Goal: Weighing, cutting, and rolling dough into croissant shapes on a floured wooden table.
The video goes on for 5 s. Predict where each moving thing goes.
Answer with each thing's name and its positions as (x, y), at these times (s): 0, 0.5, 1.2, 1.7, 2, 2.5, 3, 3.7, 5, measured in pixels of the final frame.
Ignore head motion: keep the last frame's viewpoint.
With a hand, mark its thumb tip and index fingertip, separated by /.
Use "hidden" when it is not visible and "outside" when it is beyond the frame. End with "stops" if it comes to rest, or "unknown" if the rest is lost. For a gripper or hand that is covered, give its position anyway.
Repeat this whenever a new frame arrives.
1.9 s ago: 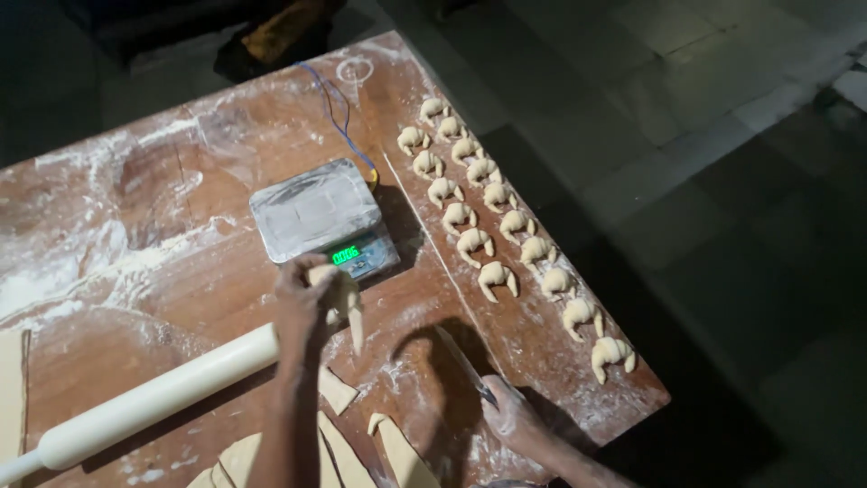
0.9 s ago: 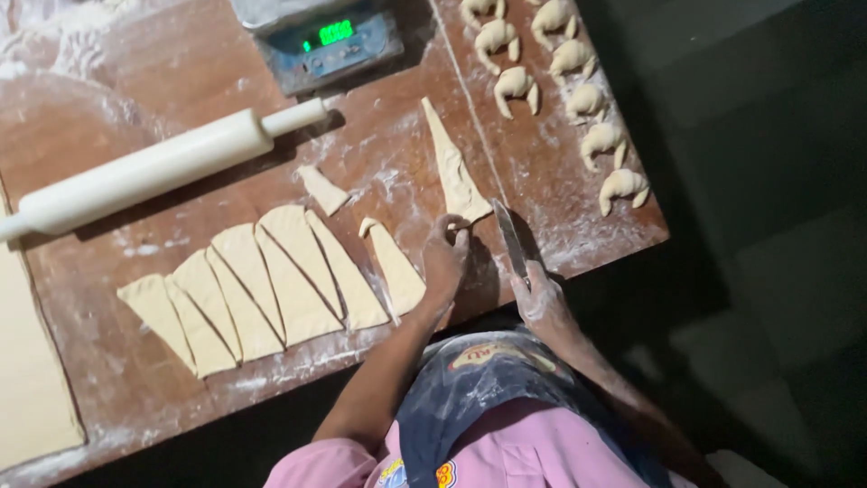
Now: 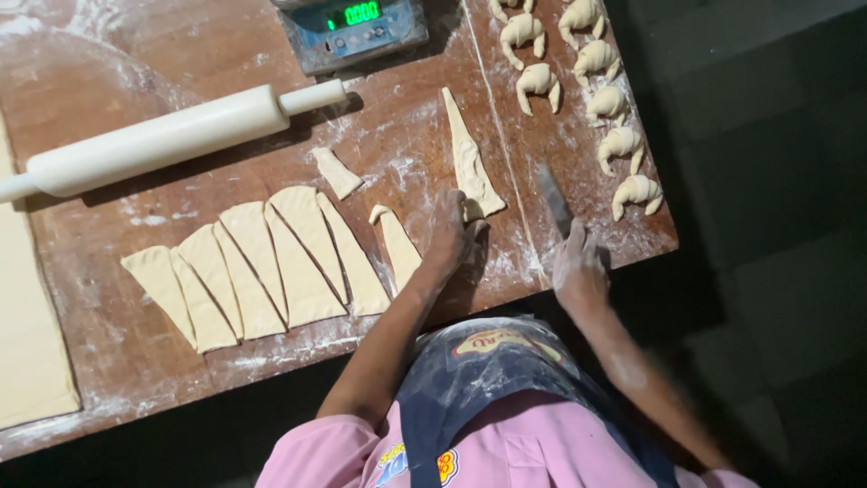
dough triangle (croissant): (469, 165) (456, 165) (456, 166) (462, 170) (463, 171) (458, 160) (466, 187) (458, 181) (451, 157)
left hand: (481, 222)/(464, 200) (466, 217)/(455, 212) (450, 213)/(446, 208) (460, 211)/(451, 207) (449, 205)/(449, 191) (469, 212)/(454, 179) (463, 230)/(454, 199) (482, 230)/(436, 187) (472, 184)/(418, 146)
right hand: (555, 253)/(574, 229) (481, 219)/(478, 203) (488, 206)/(482, 193) (493, 204)/(489, 188) (490, 189)/(489, 182) (483, 211)/(478, 175) (487, 223)/(482, 196) (472, 220)/(484, 173) (480, 189)/(475, 139)

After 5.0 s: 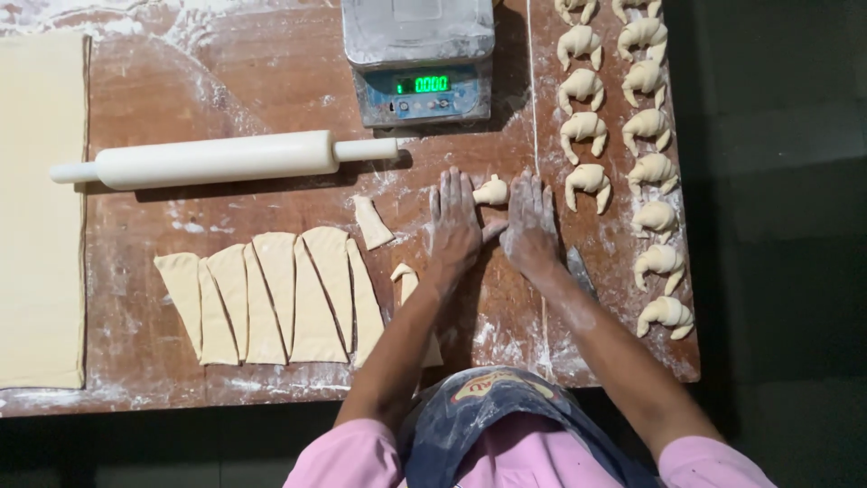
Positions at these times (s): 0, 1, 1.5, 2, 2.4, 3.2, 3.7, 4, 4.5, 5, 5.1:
dough triangle (croissant): (492, 192) (486, 180) (581, 223) (606, 222) (605, 207) stops
dough triangle: (408, 287) (408, 287) (408, 287) (408, 287) (408, 287) (408, 287) (413, 293) (376, 298) (426, 214) (451, 2) outside
left hand: (506, 222)/(462, 175) (473, 186)/(471, 183) (568, 236)/(560, 221) (593, 248)/(598, 243) (527, 281)/(532, 270) (407, 345)/(400, 335) (380, 328)/(366, 318) (378, 305)/(383, 293) (394, 191)/(400, 179) outside outside
right hand: (512, 228)/(519, 180) (488, 197)/(493, 163) (583, 239)/(593, 205) (613, 244)/(639, 213) (591, 326)/(616, 290) (481, 329)/(480, 301) (408, 304)/(409, 289) (381, 333)/(372, 314) (463, 233)/(459, 240) outside outside

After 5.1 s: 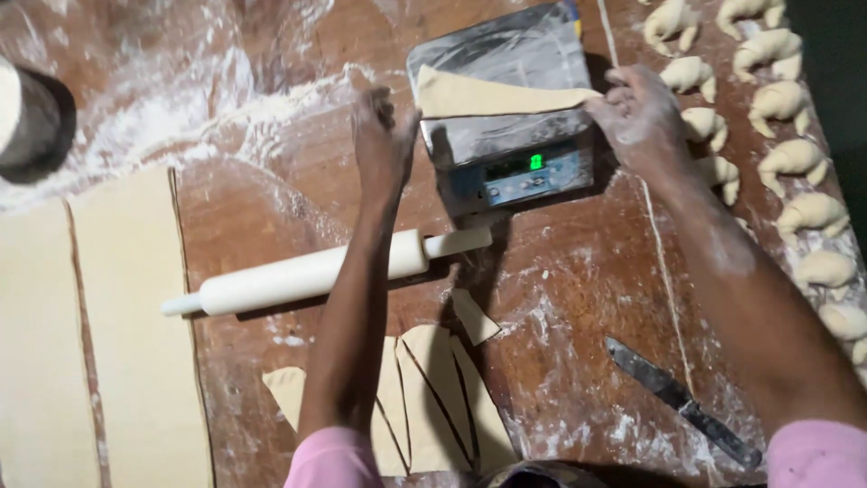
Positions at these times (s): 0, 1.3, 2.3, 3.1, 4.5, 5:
dough triangle: (488, 96) (337, 116) stops
black-handled knife: (681, 401) (681, 401) (681, 401) (681, 401) (681, 401) (548, 262)
white rolling pin: (312, 274) (239, 216) (212, 128) stops
digital kitchen scale: (504, 115) (504, 115) (514, 100) (407, 134) (391, 100) (391, 100)
small dough scrap: (474, 317) (474, 317) (474, 317) (474, 317) (461, 234) (517, 226)
left hand: (420, 122)/(393, 102) (277, 242)/(302, 212) (350, 188)/(330, 170) (378, 211)/(368, 188) (493, 268)/(483, 251) (479, 244)/(480, 229)
right hand: (588, 103)/(607, 79) outside (564, 144)/(577, 91) (467, 177)/(498, 117) (657, 355)/(672, 325) (545, 334)/(547, 316)

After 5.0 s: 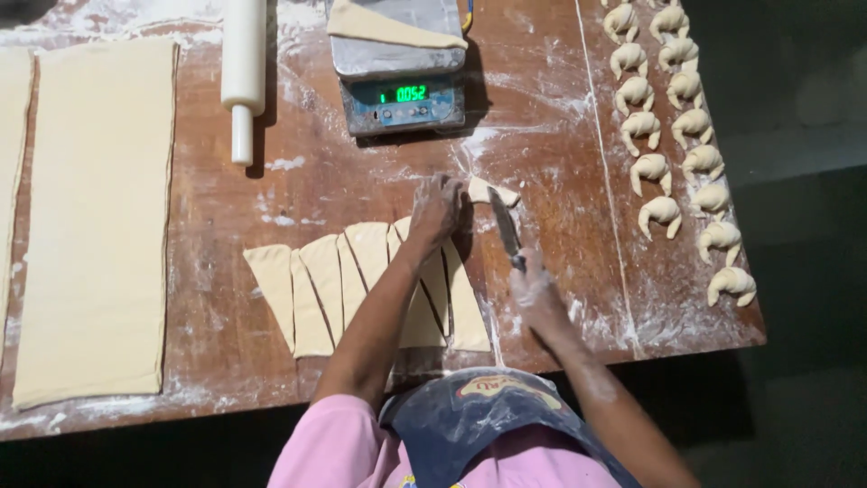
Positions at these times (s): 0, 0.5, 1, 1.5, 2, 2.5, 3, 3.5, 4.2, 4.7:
dough triangle: (385, 27) (385, 27) (385, 27) (385, 27) outside outside (392, 23) stops
black-handled knife: (508, 233) (472, 249) (486, 241) (494, 279) (494, 279) (494, 279) (483, 270) (509, 324) (490, 262) (492, 260)
small dough scrap: (490, 192) (506, 208) (506, 208) (506, 208) (506, 208) (506, 208) (506, 208) (504, 236) (499, 225) (501, 214)
left hand: (461, 199)/(462, 187) (467, 208)/(465, 188) (479, 212)/(473, 200) (425, 80)/(427, 73) (363, 27)/(364, 16) (355, 24)/outside (401, 112)/(401, 85) (499, 213)/(505, 197) (493, 233)/(484, 218) (454, 162)/(440, 149)
right hand: (516, 273)/(518, 259) (485, 269)/(486, 252) (491, 210)/(497, 190) (454, 77)/(449, 67) (397, 42)/(383, 8) (394, 18)/outside (496, 217)/(500, 200) (539, 334)/(542, 323) (516, 289)/(527, 268) (621, 130)/(679, 94)

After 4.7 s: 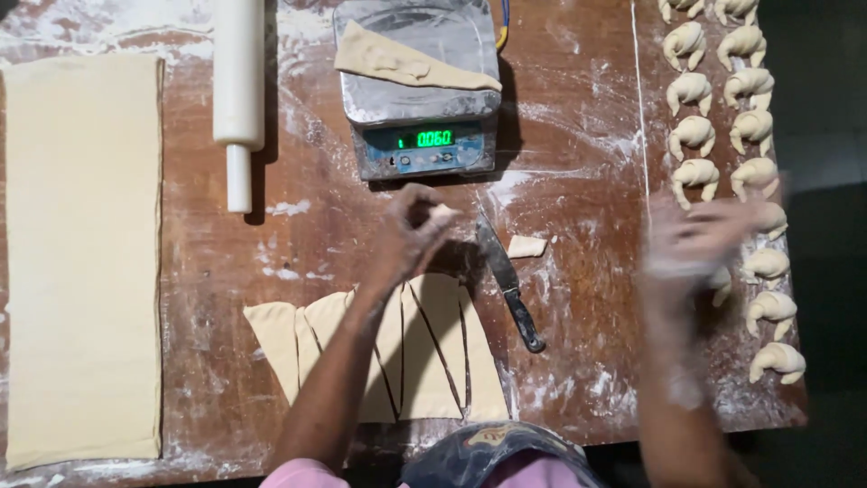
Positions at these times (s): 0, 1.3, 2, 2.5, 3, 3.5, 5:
dough triangle: (404, 64) (395, 39) (407, 58) (408, 69) (418, 91) (535, 163) (532, 300)
black-handled knife: (509, 285) (509, 285) (504, 276) (519, 301) (476, 275) (566, 328) (542, 346)
left hand: (455, 221)/(443, 206) (375, 58)/(390, 29) (373, 40)/(347, 9) (367, 60)/(346, 54) (426, 88)/(405, 50) (529, 150)/(517, 127) (535, 345)/(530, 339)
right hand: (637, 208)/(708, 180) (448, 49)/(435, 33) (495, 235)/(503, 219) (521, 334)/(528, 324) (485, 319)/(496, 311) (554, 377)/(562, 376) (539, 405)/(550, 398)

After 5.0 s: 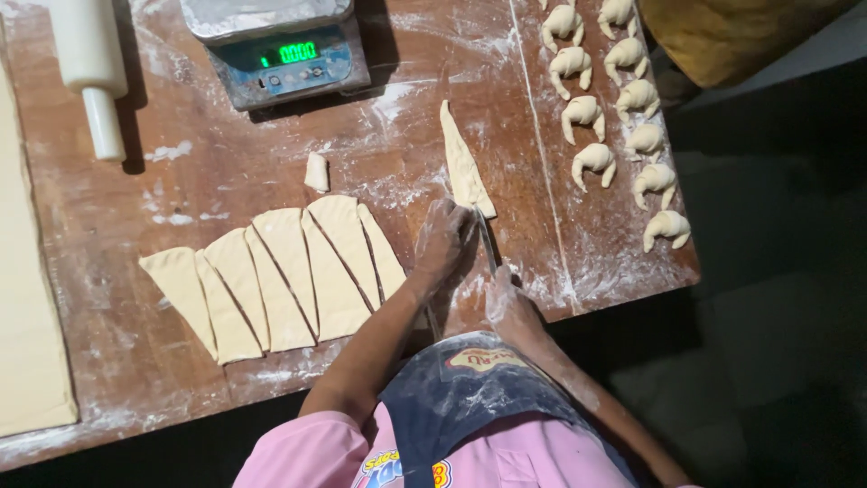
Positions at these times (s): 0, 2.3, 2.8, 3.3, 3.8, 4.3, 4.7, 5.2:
dough triangle: (463, 169) (519, 126) (519, 126) (519, 126) (509, 134) (497, 140) stops
black-handled knife: (489, 247) (573, 196) stops
right hand: (490, 288)/(500, 280) outside outside outside (539, 238)/(566, 215) (559, 221)/(576, 196) (508, 196)/(508, 178) (518, 182)/(517, 169)

